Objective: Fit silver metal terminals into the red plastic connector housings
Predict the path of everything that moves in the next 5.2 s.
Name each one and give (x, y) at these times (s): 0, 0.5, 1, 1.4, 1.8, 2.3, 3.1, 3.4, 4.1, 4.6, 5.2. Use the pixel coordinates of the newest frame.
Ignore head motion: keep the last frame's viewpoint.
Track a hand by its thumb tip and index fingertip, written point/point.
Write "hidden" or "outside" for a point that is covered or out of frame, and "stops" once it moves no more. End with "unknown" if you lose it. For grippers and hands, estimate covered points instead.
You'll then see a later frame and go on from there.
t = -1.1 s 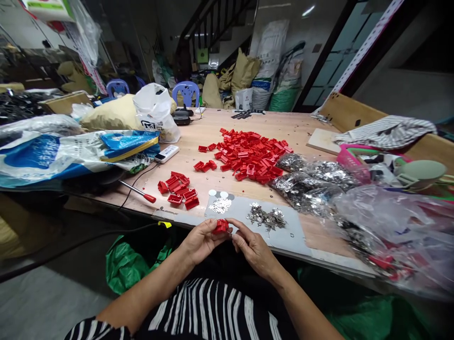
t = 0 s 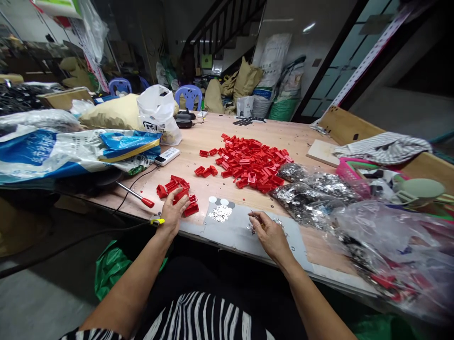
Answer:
red plastic connector housing: hidden hidden (218, 215) (219, 234) (220, 237) (221, 237) (224, 237) (226, 239) (225, 251) (226, 261) (226, 267)
small yellow-handled screwdriver: hidden hidden hidden hidden hidden hidden (270, 236) (252, 240) (241, 246) (242, 256) (250, 260)
left hand: (188, 194)/(182, 189) (188, 202)/(180, 190) (215, 228)/(212, 208) (225, 240)/(222, 228) (225, 241)/(224, 233) (224, 239)/(222, 231) (232, 247)/(225, 231) (235, 249)/(229, 233) (222, 231)/(230, 245) (225, 239)/(231, 256) (226, 247)/(236, 254)
right hand: (251, 217)/(249, 216) (236, 194)/(235, 186) (220, 228)/(213, 217) (265, 235)/(261, 234) (258, 231)/(255, 231) (262, 241)/(257, 238) (267, 235)/(265, 233) (247, 239)/(244, 238) (239, 246)/(230, 241) (241, 258)/(230, 253) (245, 262)/(237, 261)

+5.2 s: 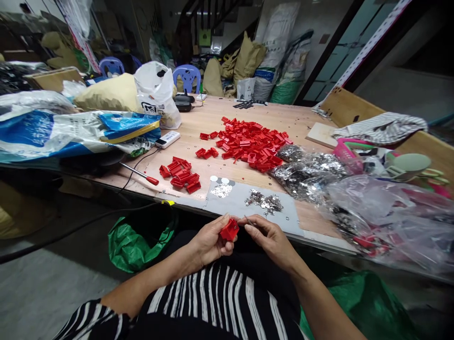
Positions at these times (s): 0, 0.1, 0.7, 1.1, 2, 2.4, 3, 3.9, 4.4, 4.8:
red plastic connector housing: (229, 230) (230, 231) (236, 237) (237, 231) (226, 220) (215, 208) (213, 205) (211, 202) stops
small yellow-handled screwdriver: (250, 223) (255, 225) (252, 229) (254, 230) (242, 226) (237, 223) (234, 218) hidden hidden hidden
left hand: (229, 214)/(238, 220) (230, 215)/(239, 220) (234, 216)/(244, 224) (243, 240)/(243, 226) (228, 224)/(226, 214) (219, 212)/(217, 203) (215, 209)/(215, 198) (212, 205)/(211, 194) stops
right hand: (246, 225)/(239, 225) (245, 224)/(242, 223) (244, 230)/(248, 230) (245, 230)/(249, 228) (238, 228)/(233, 223) (230, 223)/(227, 222) (230, 218)/(226, 218) (227, 195)/(225, 195) (226, 195)/(225, 195) (230, 194)/(230, 196)

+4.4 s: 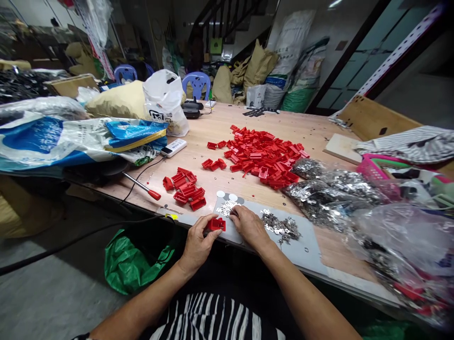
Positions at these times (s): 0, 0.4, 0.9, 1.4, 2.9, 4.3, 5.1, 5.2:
small yellow-handled screwdriver: hidden hidden (245, 219) (243, 222) (235, 234) (232, 231) stops
left hand: (219, 229)/(219, 216) (220, 228)/(219, 215) (231, 229)/(229, 215) (231, 232)/(230, 216) (226, 226)/(225, 210) (224, 231)/(227, 216) stops
right hand: (233, 215)/(231, 215) (238, 215)/(237, 217) (235, 218)/(235, 216) (233, 225)/(237, 225) (232, 237)/(224, 233) (234, 233)/(228, 231) (231, 232)/(226, 230) (234, 230)/(228, 226)

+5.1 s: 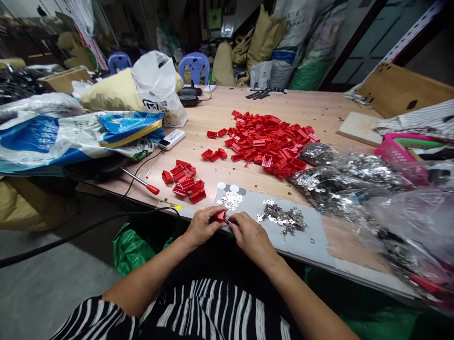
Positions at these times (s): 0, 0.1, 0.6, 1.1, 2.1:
red plastic connector housing: (220, 216) (220, 217) (222, 220) (221, 221) (200, 201)
left hand: (226, 223)/(229, 209) (226, 224)/(228, 211) (219, 211)/(222, 213) (217, 211)/(221, 213) (203, 206)/(197, 192)
right hand: (232, 223)/(228, 222) (235, 222)/(229, 218) (234, 229)/(226, 213) (230, 226)/(223, 215) (242, 168)/(244, 167)

